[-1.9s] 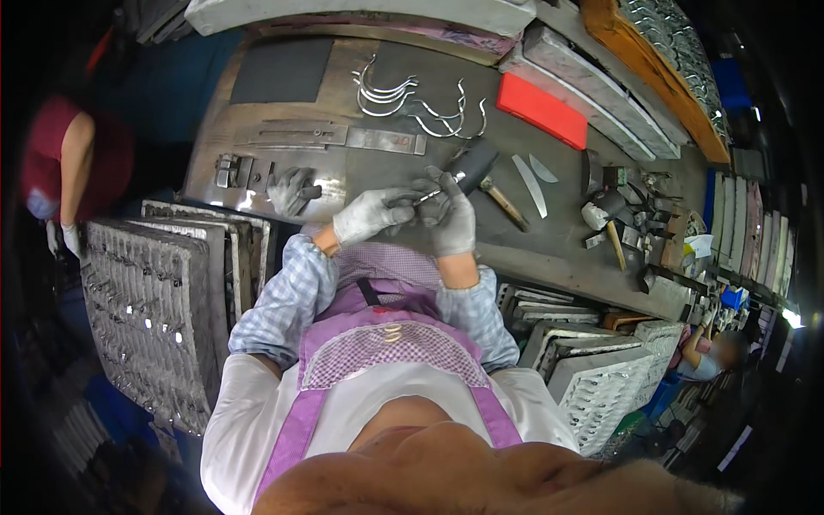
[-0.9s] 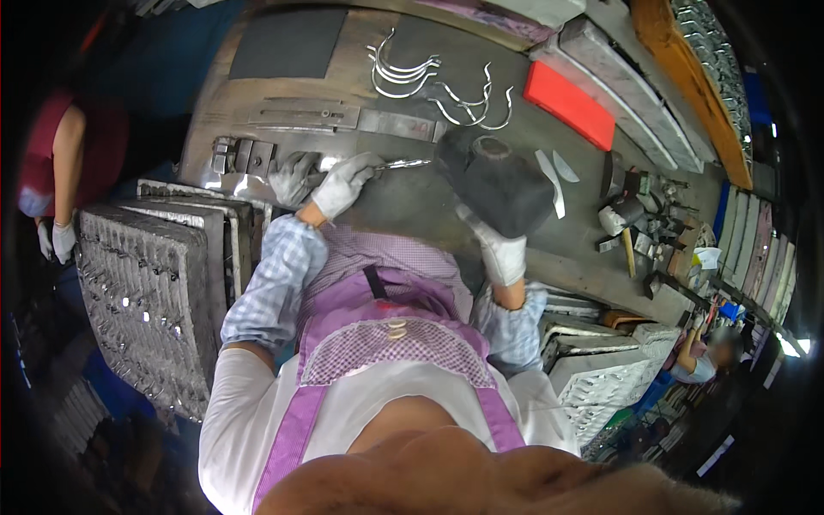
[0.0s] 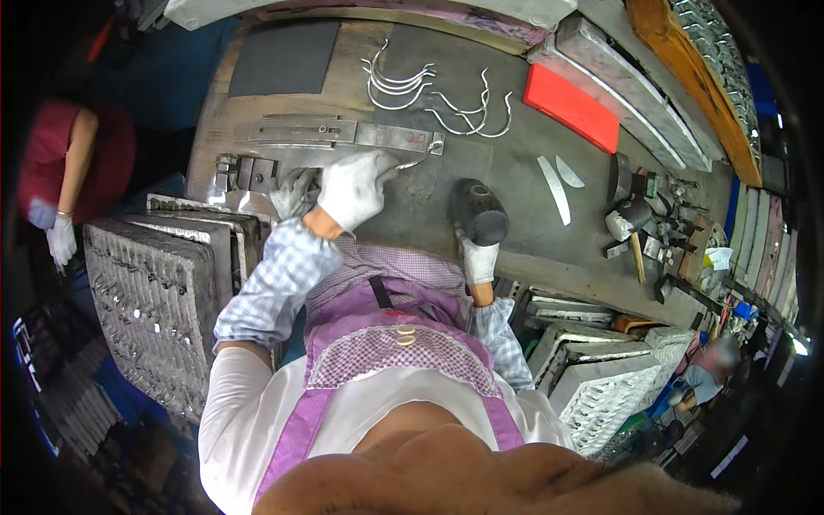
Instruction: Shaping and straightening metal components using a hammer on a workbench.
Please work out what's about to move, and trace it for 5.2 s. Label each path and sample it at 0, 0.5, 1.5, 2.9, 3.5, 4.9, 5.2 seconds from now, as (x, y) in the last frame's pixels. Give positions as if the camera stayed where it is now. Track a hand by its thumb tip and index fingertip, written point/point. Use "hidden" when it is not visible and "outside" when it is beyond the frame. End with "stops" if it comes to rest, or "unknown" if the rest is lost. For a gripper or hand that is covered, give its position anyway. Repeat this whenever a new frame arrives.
curved chrome metal handle: (393, 167) (392, 172) (391, 209) (390, 230) stops
curved chrome metal handle: (393, 108) (393, 108) (393, 108) (407, 170) (394, 186) (394, 215) (394, 215)
curved chrome metal handle: (394, 94) (394, 94) (394, 94) (394, 94) (394, 94) (390, 168) (389, 163)
left hand: (379, 179)/(389, 173) (378, 175)/(389, 171) (367, 213)/(375, 204) (375, 176)/(387, 162) (373, 192)/(385, 185) (371, 170)/(381, 161) (383, 170)/(392, 159)

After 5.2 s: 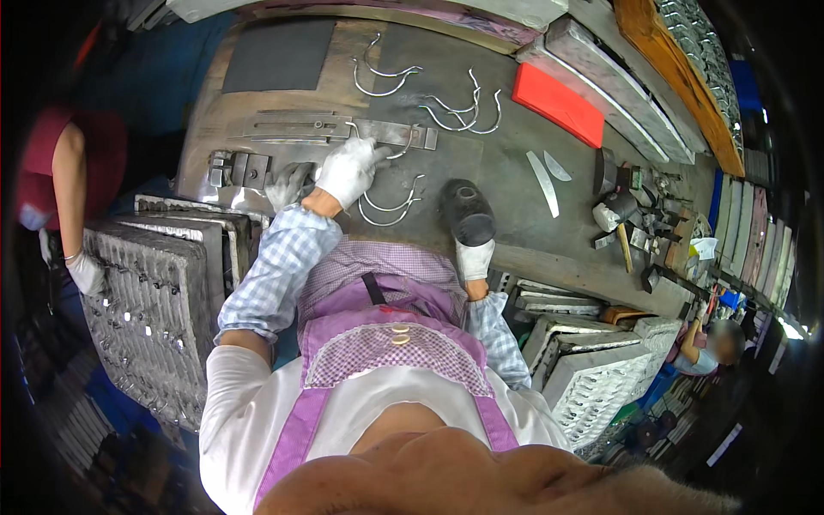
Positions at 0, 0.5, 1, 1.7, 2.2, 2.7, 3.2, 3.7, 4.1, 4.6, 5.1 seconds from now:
black rubber mallet with wooden handle: (469, 218) (462, 200) (466, 224) (472, 216) (512, 184) (518, 190) stops
curved chrome metal handle: (384, 224) (384, 224) (384, 224) (384, 224) (388, 222) (391, 236) (393, 242) (299, 310) (189, 372) hidden hidden
curved chrome metal handle: (388, 210) (388, 210) (388, 210) (388, 210) (390, 214) (391, 226) (392, 233) (301, 287) (188, 366) hidden hidden
curved chrome metal handle: (382, 158) (386, 162) (385, 168) (387, 159) (389, 209) (390, 220) (388, 229) (300, 278) (186, 363) hidden hidden
left hand: (377, 166)/(386, 154) (364, 168)/(372, 165) (366, 172)/(376, 166) (369, 163)/(380, 153) (385, 220)/(391, 206) (377, 224)/(376, 220) (382, 231)/(379, 226) (298, 288)/(290, 274) (188, 359)/(183, 356) (170, 398)/(167, 397) (168, 349)/(161, 346)
right hand: (453, 232)/(464, 222) (442, 225)/(449, 202) (446, 241)/(454, 233) (455, 234)/(463, 218) (512, 196)/(522, 187) (426, 260)/(427, 246) (392, 233)/(376, 229) (411, 214)/(396, 208) (279, 242)/(274, 238) (180, 352)/(176, 338) (241, 277)/(233, 265)

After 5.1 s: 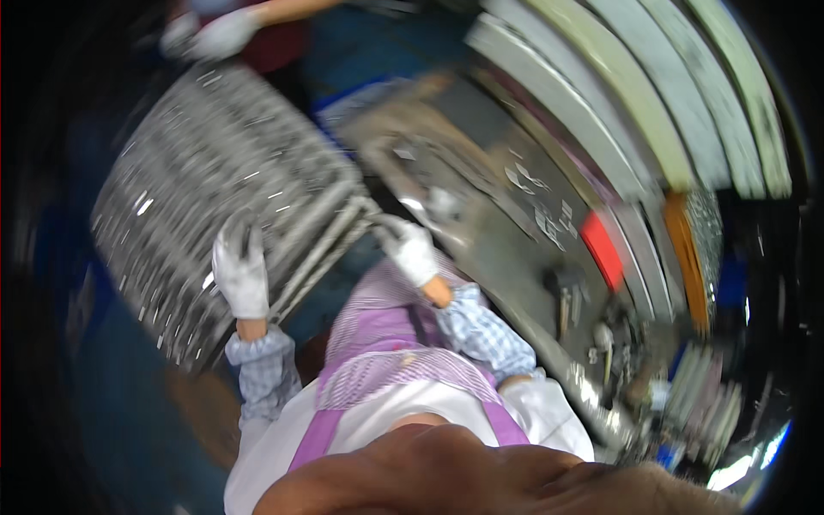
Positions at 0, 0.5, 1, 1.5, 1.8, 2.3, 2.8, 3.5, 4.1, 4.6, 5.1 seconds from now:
black rubber mallet with wooden handle: (564, 291) (564, 291) (532, 299) (512, 302) (558, 291) (511, 306) (505, 310) (540, 303) (508, 309) (531, 294) (509, 310)
curved chrome metal handle: (518, 182) (518, 182) (517, 188) (509, 234) (517, 229) (511, 234) (503, 265) stops
curved chrome metal handle: (528, 176) (528, 176) (528, 176) (528, 176) (528, 176) (528, 176) (528, 175) (492, 240) (495, 237) (509, 239) (501, 238)
left hand: (258, 228)/(249, 220) (503, 176)/(506, 174) (504, 183)/(502, 179) (486, 233)/(492, 229) (488, 230)/(485, 235) (481, 233)/(486, 235) (524, 172)/(533, 167) (482, 230)/(486, 232) (482, 234)/(489, 234) (493, 233)/(501, 232) (485, 238)/(492, 240)
right hand: (379, 232)/(376, 218) (561, 299)/(565, 292) (515, 305)/(515, 304) (503, 307)/(508, 313) (536, 298)/(537, 289) (500, 308)/(512, 305) (487, 313)/(504, 307) (527, 309)/(540, 290) (495, 312)/(510, 311) (519, 296)/(525, 289) (495, 312)/(507, 310)

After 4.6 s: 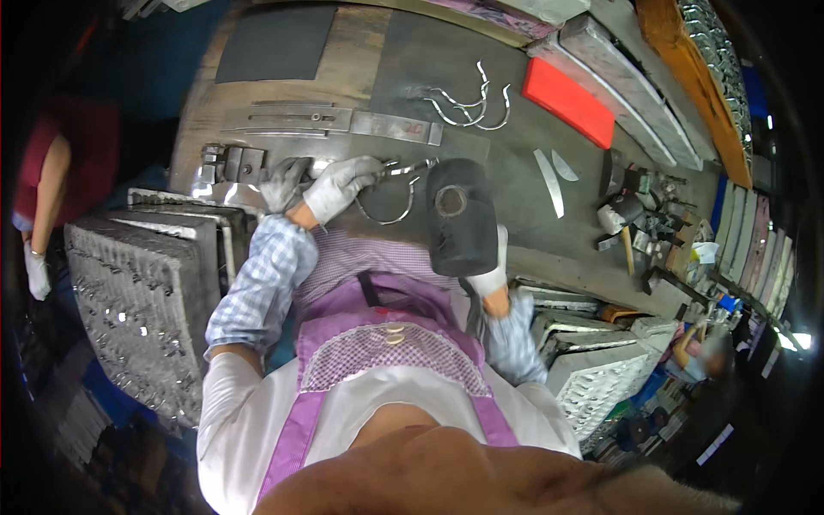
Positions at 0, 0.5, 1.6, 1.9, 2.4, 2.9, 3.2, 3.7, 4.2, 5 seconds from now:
black rubber mallet with wooden handle: (463, 223) (471, 224) (469, 217) (467, 218) (466, 217) (469, 218) (489, 208) (470, 227) (510, 198) (448, 179)
curved chrome metal handle: (391, 171) (388, 167) (390, 167) (393, 204) (405, 210) stops
curved chrome metal handle: (466, 124) (466, 124) (466, 124) (466, 124) (466, 107) (386, 154) (379, 168) (391, 162) (406, 195) (393, 158)
left hand: (369, 173)/(381, 163) (371, 177)/(382, 173) (374, 168)/(380, 165) (384, 207)/(386, 201) (453, 112)/(452, 105) (371, 160)/(377, 150) (361, 172)/(370, 165) (371, 166)/(380, 162) (390, 200)/(397, 194) (389, 163)/(400, 153)
right hand: (443, 237)/(450, 221) (448, 237)/(466, 224) (456, 234)/(460, 229) (452, 235)/(454, 224) (451, 229)/(452, 230) (451, 231)/(461, 221) (447, 230)/(452, 213) (459, 242)/(465, 241) (516, 206)/(521, 196) (430, 206)/(444, 194)

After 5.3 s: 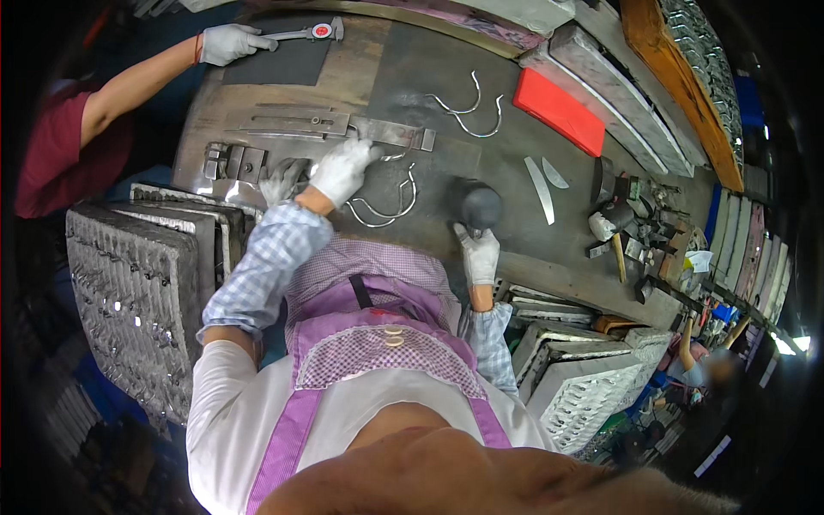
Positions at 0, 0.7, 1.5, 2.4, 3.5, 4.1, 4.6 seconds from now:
black rubber mallet with wooden handle: (475, 211) (510, 195) (504, 206) stops
curved chrome metal handle: (381, 158) (393, 203) hidden hidden hidden hidden hidden
left hand: (362, 166)/(379, 154) (388, 211)/(383, 203) (159, 378)/(150, 379) (146, 335)/(144, 331) (127, 358)/(123, 354) (111, 293)/(104, 287) (92, 306)/(87, 304)
right hand: (457, 226)/(463, 223) (506, 221)/(521, 206) (346, 184)/(353, 171) (156, 281)/(147, 279) (144, 316)/(144, 324) (249, 245)/(234, 245) (301, 250)/(286, 249)

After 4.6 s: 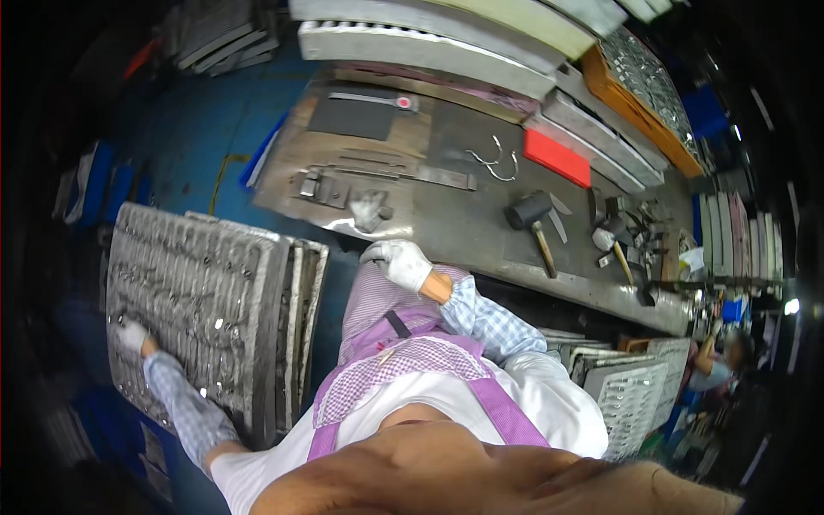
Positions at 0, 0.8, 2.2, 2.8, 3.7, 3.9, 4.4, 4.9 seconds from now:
black rubber mallet with wooden handle: (533, 221) (535, 215) (501, 250) (500, 252) (498, 255) (498, 255) (498, 262) (513, 226)
curved chrome metal handle: hidden (429, 154) (445, 195) (444, 198) (445, 238) stops
curved chrome metal handle: hidden (426, 154) (436, 153) (436, 153) (436, 153) (433, 156) (435, 208) (431, 208)
left hand: (124, 313)/(118, 311) (450, 138)/(448, 131) (428, 206)/(436, 201) (426, 208)/(434, 206) (428, 205)/(430, 197) (422, 154)/(425, 149) (426, 208)/(433, 204) (421, 203)/(425, 203)
right hand: (382, 262)/(368, 261) (530, 239)/(531, 228) (486, 267)/(495, 273) (486, 268)/(494, 271) (488, 271)/(493, 270) (490, 271)/(494, 271) (486, 283)/(495, 272) (494, 251)/(499, 243)

